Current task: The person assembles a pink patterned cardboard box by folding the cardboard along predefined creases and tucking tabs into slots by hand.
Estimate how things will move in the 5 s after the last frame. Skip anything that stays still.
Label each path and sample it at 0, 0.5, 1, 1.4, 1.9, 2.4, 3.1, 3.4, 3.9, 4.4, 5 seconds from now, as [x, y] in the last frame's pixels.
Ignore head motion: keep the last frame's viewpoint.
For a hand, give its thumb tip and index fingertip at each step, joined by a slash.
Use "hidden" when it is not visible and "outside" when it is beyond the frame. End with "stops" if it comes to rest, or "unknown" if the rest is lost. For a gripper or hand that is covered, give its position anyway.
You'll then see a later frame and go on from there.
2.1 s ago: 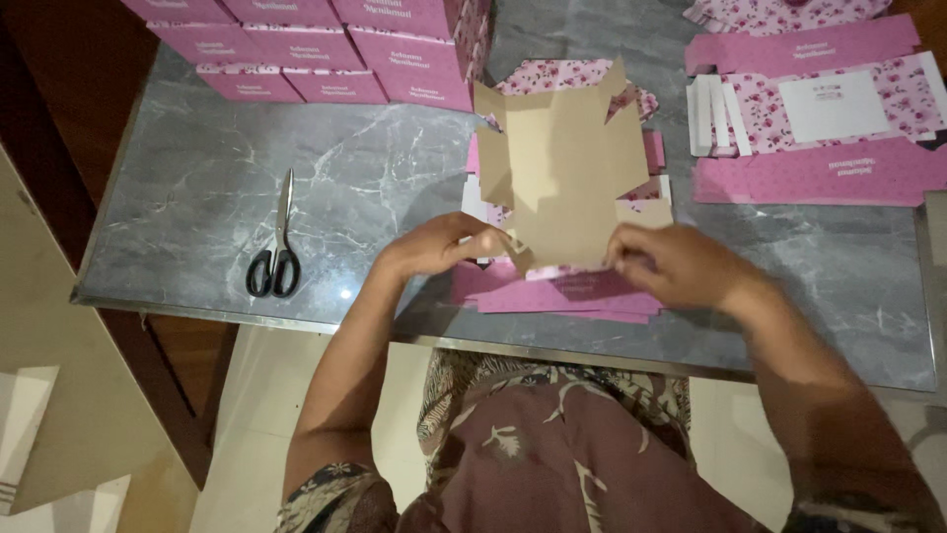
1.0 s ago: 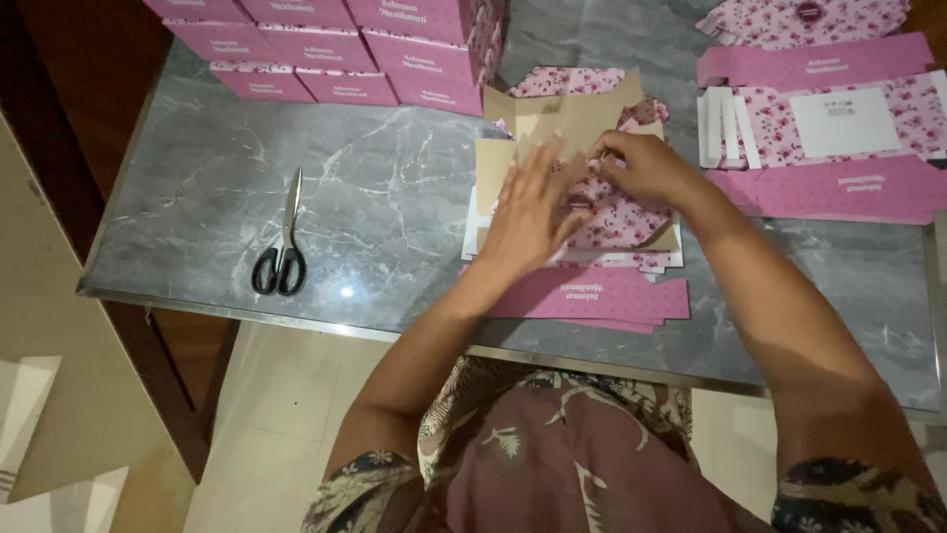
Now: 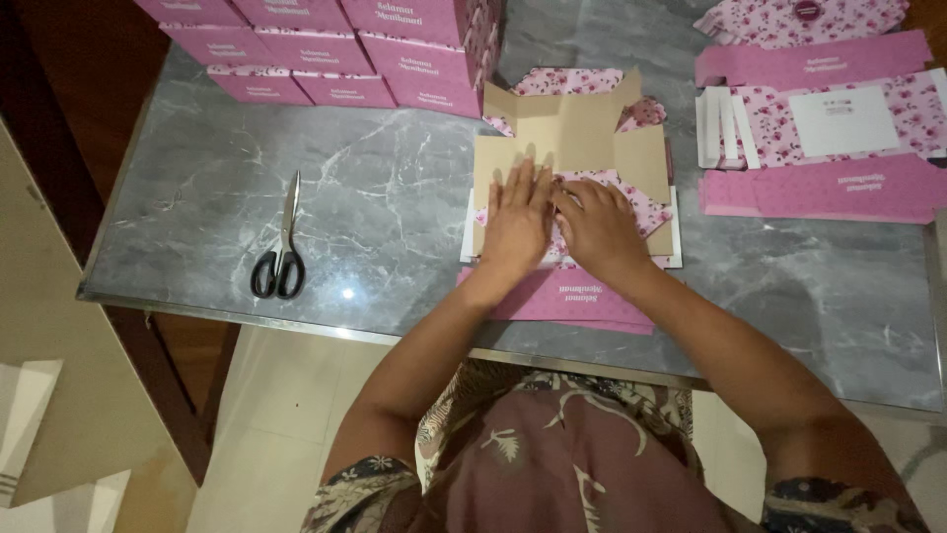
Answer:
pink floral cardboard box: [570, 169] [567, 166] [571, 170] [576, 194] [589, 213] [599, 205] [629, 255] [633, 260] [642, 274] [634, 272] [613, 193]
left hand: [551, 208]/[547, 165] [558, 211]/[544, 158] [542, 230]/[534, 175] [577, 316]/[578, 272] [463, 170]/[437, 140] [431, 150]/[465, 118] [567, 211]/[620, 193] [614, 271]/[641, 222] [618, 314]/[636, 244] [624, 283]/[625, 211] [552, 220]/[564, 184]
right hand: [561, 224]/[554, 192] [568, 206]/[572, 164] [660, 183]/[695, 133] [611, 278]/[621, 273] [638, 295]/[643, 269] [588, 288]/[574, 236] [580, 285]/[573, 239] [579, 284]/[575, 242] [635, 247]/[641, 210] [629, 238]/[635, 204] [544, 255]/[538, 191]

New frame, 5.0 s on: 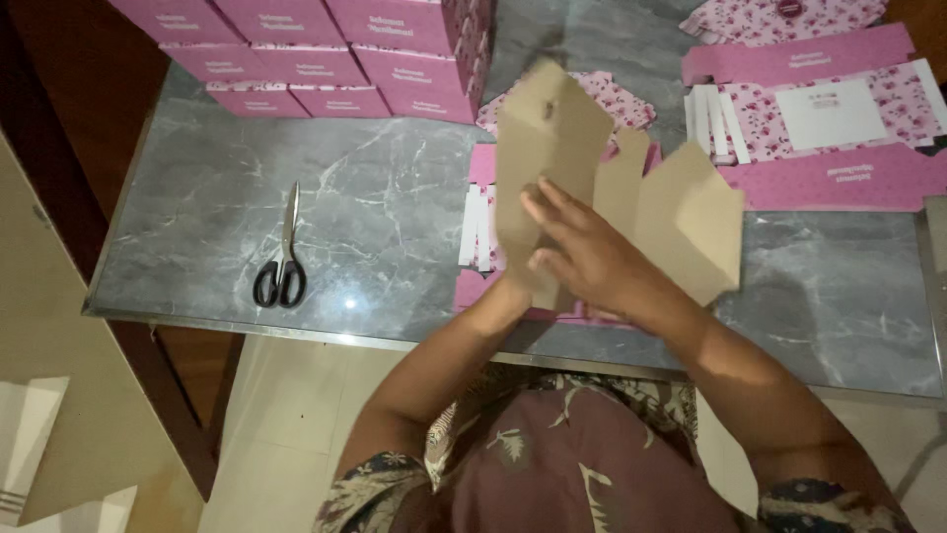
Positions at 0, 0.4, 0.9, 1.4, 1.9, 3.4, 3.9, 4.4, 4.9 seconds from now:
pink floral cardboard box: [604, 195] [557, 201] [567, 207] [579, 185] [574, 177] [568, 161] [568, 163] [572, 151] [580, 200]
left hand: [546, 224]/[557, 189] [510, 217]/[527, 188] [468, 269]/[458, 229] [509, 284]/[509, 273] [526, 294]/[519, 290] [591, 229]/[588, 189] [551, 223]/[557, 180] [539, 240]/[531, 218] [572, 322]/[594, 305]
right hand: [537, 257]/[530, 195] [524, 292]/[487, 249] [583, 307]/[564, 290] [704, 268]/[649, 241] [609, 298]/[587, 274] [597, 228]/[615, 209] [568, 226]/[554, 186] [689, 184]/[690, 151] [674, 253]/[726, 219]

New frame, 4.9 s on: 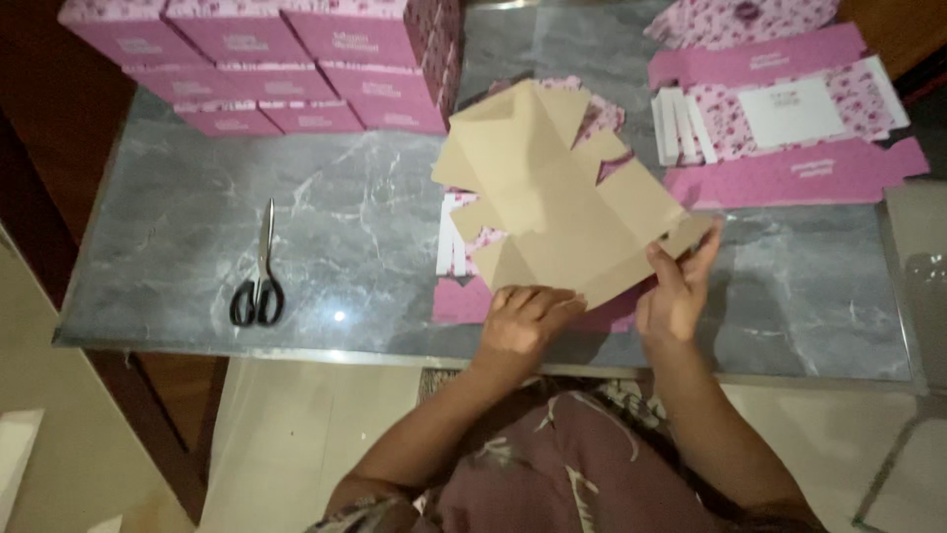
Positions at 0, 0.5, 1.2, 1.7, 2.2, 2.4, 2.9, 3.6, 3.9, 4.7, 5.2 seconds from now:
pink floral cardboard box: [559, 204] [541, 224] [518, 242] [519, 224] [537, 229] [539, 233] [541, 235] [548, 233] [553, 238] [548, 250] [542, 254]
left hand: [556, 326]/[577, 307] [550, 305]/[560, 287] [525, 242]/[539, 252] [547, 220]/[553, 256] [564, 238]/[577, 279] [566, 242]/[584, 283] [564, 242]/[573, 282] [576, 246]/[595, 276] [580, 256]/[598, 275] [532, 235]/[536, 260] [543, 237]/[545, 234]
right hand: [653, 253]/[703, 219] [647, 288]/[647, 260] [639, 292]/[634, 254] [607, 274]/[605, 257] [620, 291]/[619, 281] [616, 290]/[617, 283] [606, 287]/[604, 278] [600, 287]/[612, 289] [601, 291]/[612, 293] [597, 295]/[608, 293] [587, 292]/[599, 284]

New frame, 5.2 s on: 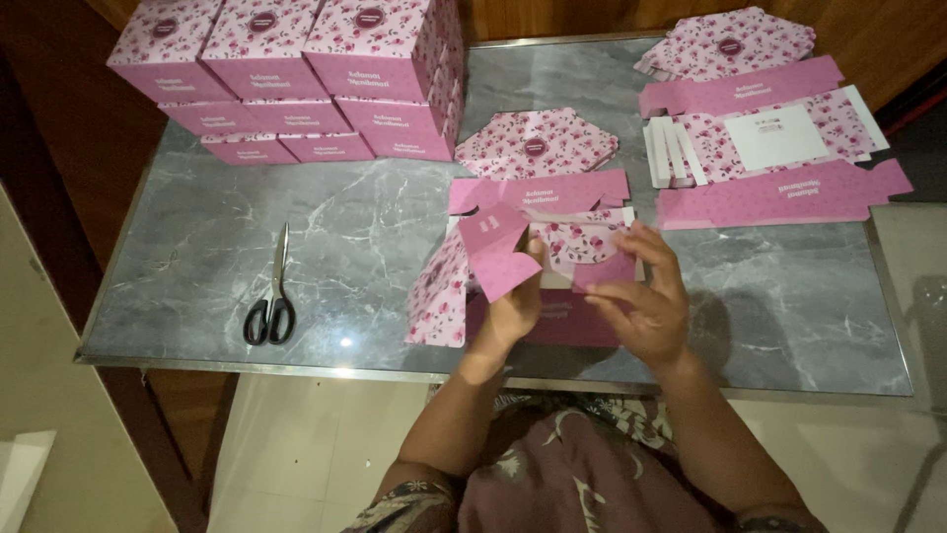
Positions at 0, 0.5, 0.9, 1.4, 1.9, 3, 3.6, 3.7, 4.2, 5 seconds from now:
pink floral cardboard box: [536, 264] [542, 201] [547, 193] [551, 195] [520, 196] [511, 190] [503, 191] [501, 188] [498, 187] [498, 198]
left hand: [536, 246]/[538, 244] [575, 273]/[593, 238] [521, 253]/[534, 243] [512, 249]/[524, 233] [520, 260]/[520, 247] [525, 260]/[521, 251] [527, 259]/[519, 248] [525, 259]/[523, 250] [526, 262]/[518, 250] [454, 244]/[415, 216]
right hand: [580, 299]/[591, 290] [584, 296]/[609, 256] [601, 274]/[597, 265] [630, 247]/[631, 222] [590, 271]/[593, 264] [558, 260]/[559, 250] [545, 258]/[546, 251] [541, 256]/[543, 245] [541, 259]/[541, 247] [598, 201]/[583, 190]

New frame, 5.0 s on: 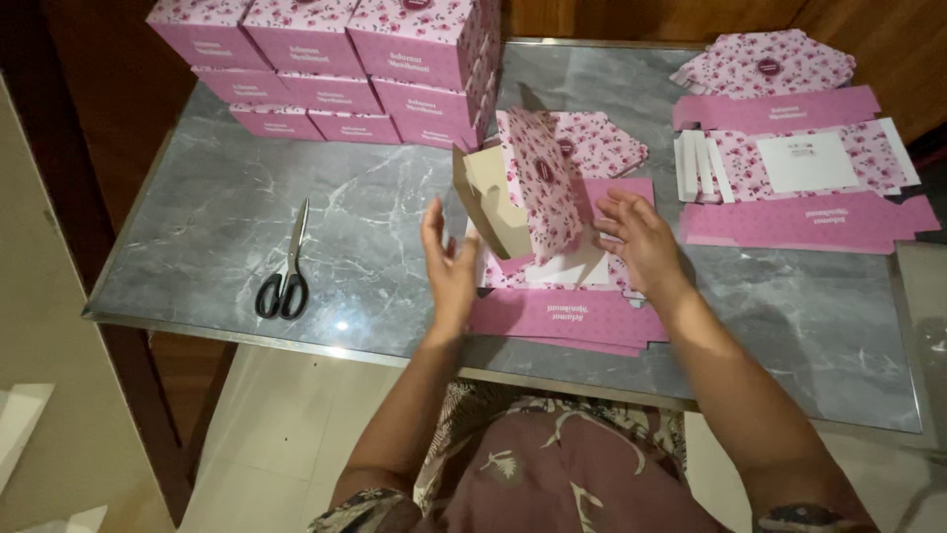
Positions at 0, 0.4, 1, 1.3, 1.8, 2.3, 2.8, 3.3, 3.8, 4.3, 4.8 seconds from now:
pink floral cardboard box: [524, 192] [528, 182] [561, 201] [560, 212] [558, 216] [542, 233] [567, 182] [579, 187] [571, 181] [574, 178] [577, 186]
left hand: [475, 235]/[438, 202] [493, 196]/[466, 169] [501, 170]/[496, 138] [504, 174]/[485, 134] [546, 262]/[555, 251] [536, 216]/[542, 203] [585, 208]/[594, 198] [564, 198]/[574, 203] [564, 214]/[580, 217] [581, 227]/[584, 223] [553, 192]/[568, 191]
right hand: [624, 205]/[608, 194] [610, 155]/[579, 154] [608, 232]/[646, 136] [610, 210]/[609, 188] [606, 220]/[603, 193] [586, 265]/[598, 212] [603, 217]/[608, 206] [600, 236]/[595, 223] [600, 235]/[589, 222] [594, 233]/[590, 225] [576, 251]/[584, 230]

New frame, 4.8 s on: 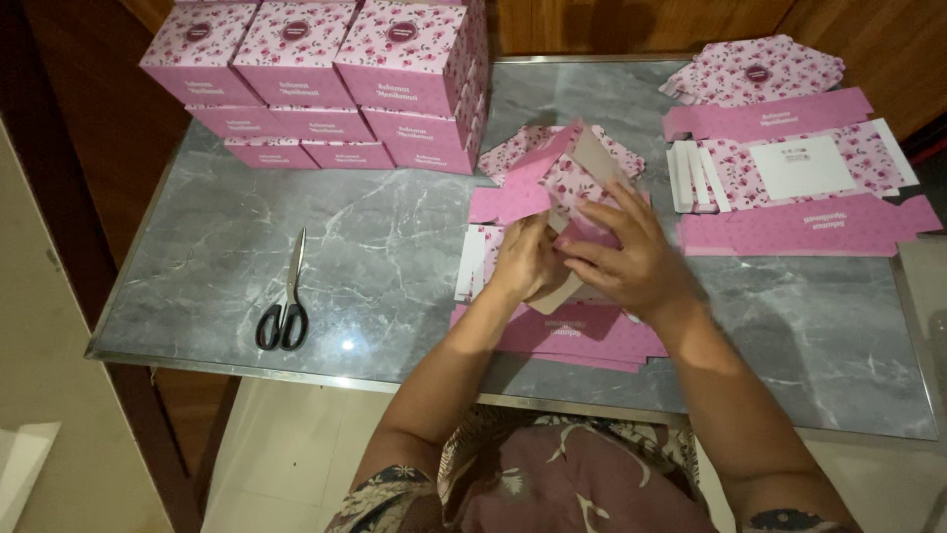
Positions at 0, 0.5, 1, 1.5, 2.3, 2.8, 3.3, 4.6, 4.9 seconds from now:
pink floral cardboard box: [565, 207] [563, 208] [562, 198] [526, 200] [535, 191] [543, 189] stops
left hand: [543, 212]/[558, 211] [547, 212]/[561, 236] [554, 230]/[570, 226] [539, 237]/[543, 228] [521, 235]/[524, 231] [533, 233]/[536, 233] [535, 240]/[539, 241] [540, 256]/[544, 254] [536, 264]/[546, 256]
right hand: [568, 272]/[574, 252] [575, 256]/[582, 253] [580, 247]/[591, 232] [582, 240]/[595, 214] [588, 262]/[592, 249] [579, 252]/[595, 250] [574, 259]/[581, 251] [575, 254]/[570, 244] [619, 222]/[636, 186]

